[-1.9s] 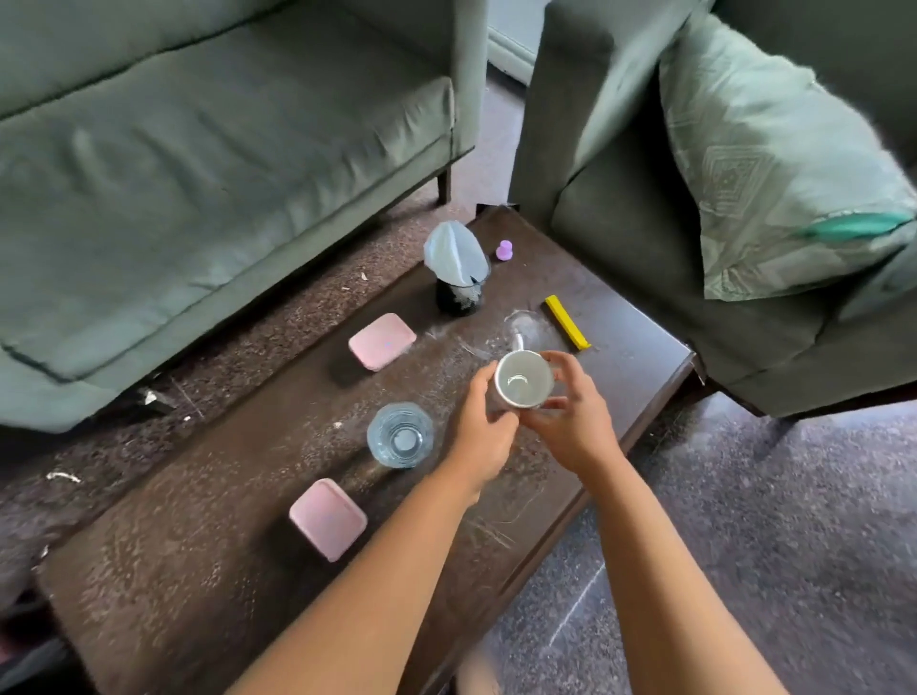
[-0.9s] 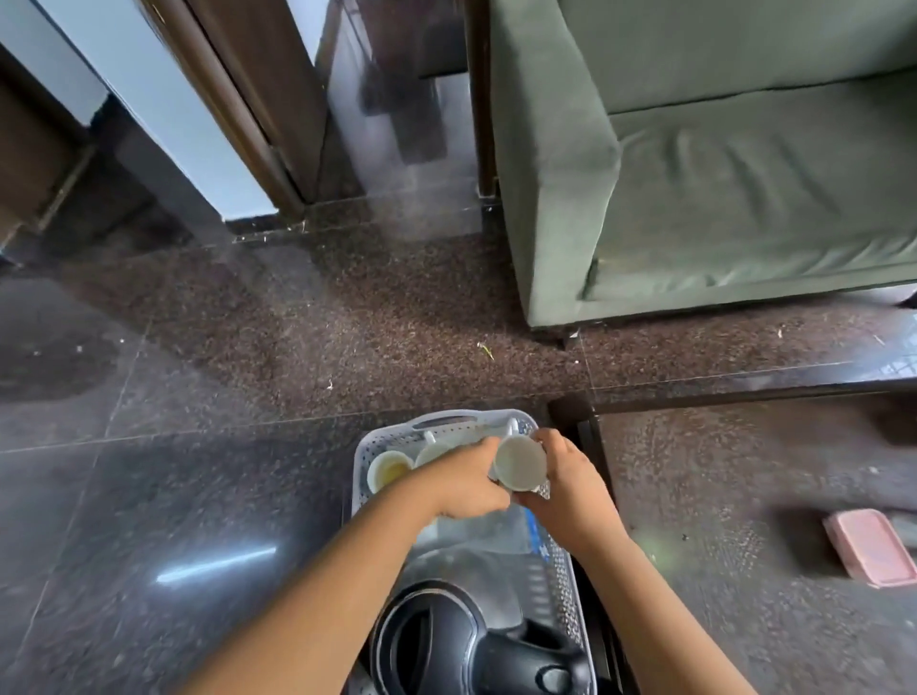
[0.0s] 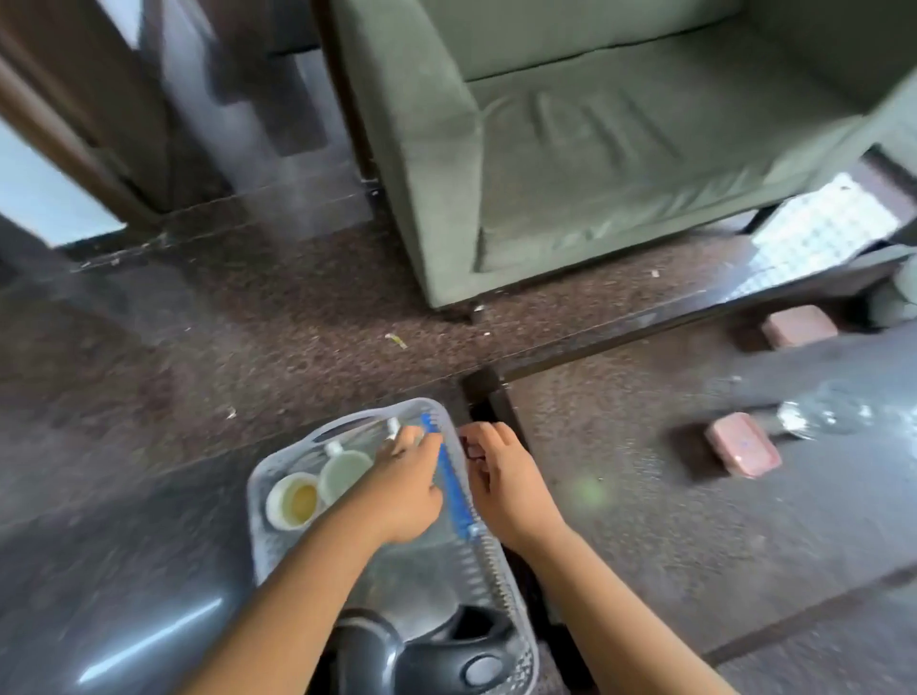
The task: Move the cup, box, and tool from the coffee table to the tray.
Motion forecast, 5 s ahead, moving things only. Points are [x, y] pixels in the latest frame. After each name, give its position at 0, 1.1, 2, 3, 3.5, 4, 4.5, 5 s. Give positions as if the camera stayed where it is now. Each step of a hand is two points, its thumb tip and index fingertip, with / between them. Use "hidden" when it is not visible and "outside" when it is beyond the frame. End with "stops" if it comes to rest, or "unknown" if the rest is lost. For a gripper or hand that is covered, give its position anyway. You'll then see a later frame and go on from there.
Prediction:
pink lidded box: [742, 444] [728, 412] [292, 556] [317, 549] [300, 544] stops
pink lidded box: [800, 327] [800, 327] [800, 327] [800, 327] [800, 327] [800, 327] [800, 327] [804, 289]
left hand: [438, 477]/[444, 435] [695, 409]/[703, 404] [263, 569]/[273, 539] [295, 576]/[304, 529] [450, 438]/[449, 407] [832, 370]/[828, 347] [789, 339]/[746, 318] [783, 307]/[775, 285]
right hand: [471, 463]/[460, 435] [754, 422]/[741, 410] [334, 542]/[323, 517] [365, 540]/[349, 534] [481, 475]/[469, 468] [879, 373]/[895, 389] [833, 343]/[831, 324] [828, 294]/[831, 298]

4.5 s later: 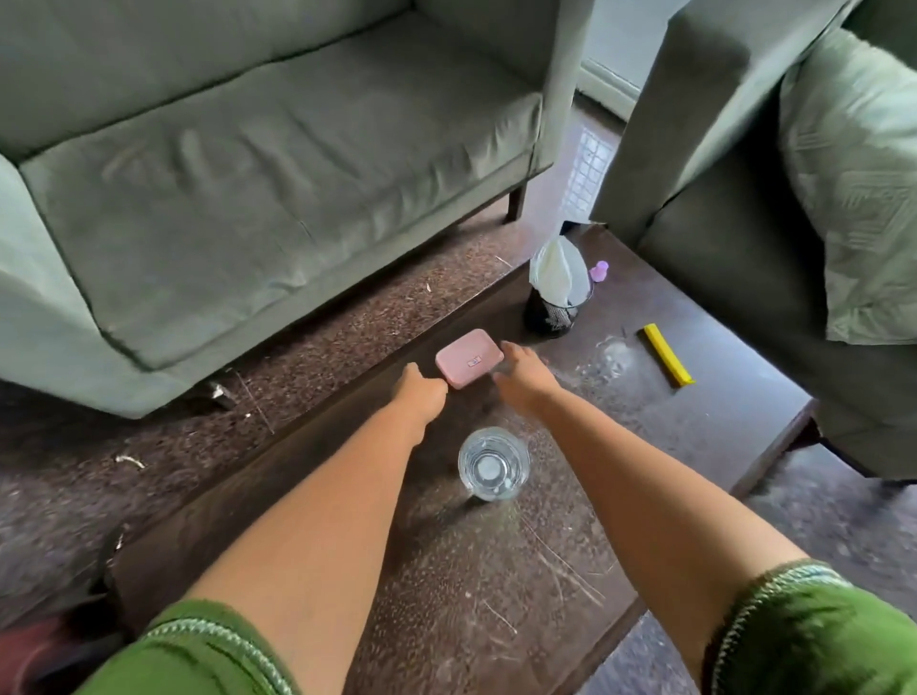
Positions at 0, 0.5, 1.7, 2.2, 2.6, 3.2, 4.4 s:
pink lidded box: [468, 358] [384, 351] outside outside outside outside outside
left hand: [441, 386]/[409, 366] [361, 381]/[353, 351] outside outside outside unknown
right hand: [497, 372]/[503, 344] [417, 344]/[423, 348] outside outside outside outside outside

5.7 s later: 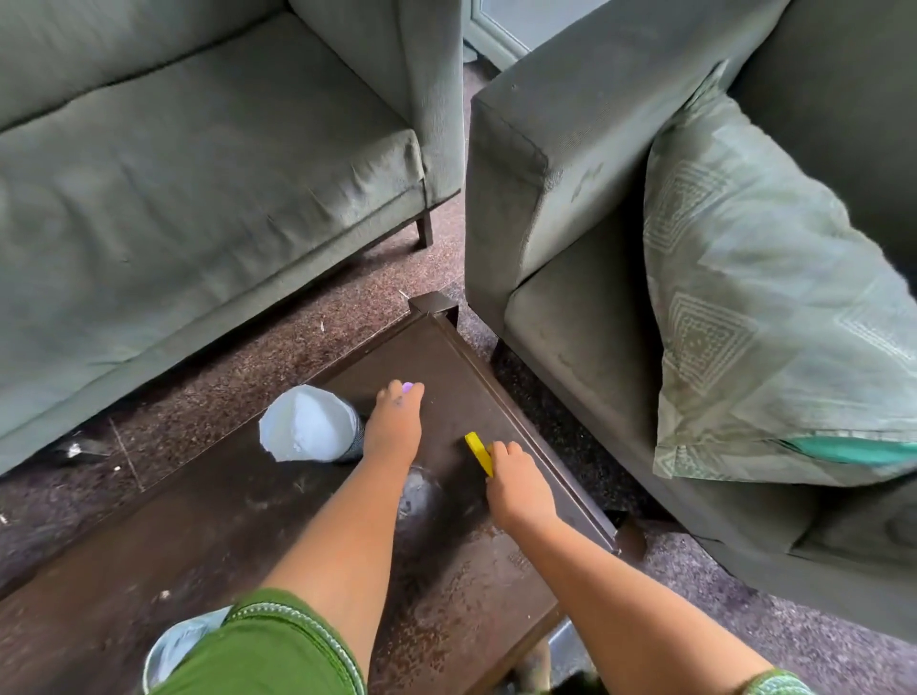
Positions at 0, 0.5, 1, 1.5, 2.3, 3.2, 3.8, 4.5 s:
yellow stick-shaped tool: [483, 457] [477, 439] outside hidden outside outside outside outside
small purple bottle: [405, 388] [398, 446] outside hidden hidden outside outside outside
left hand: [398, 407]/[415, 385] [408, 437]/[390, 402] outside unknown
right hand: [496, 473]/[494, 460] [489, 462]/[491, 461] outside/[121, 676] unknown

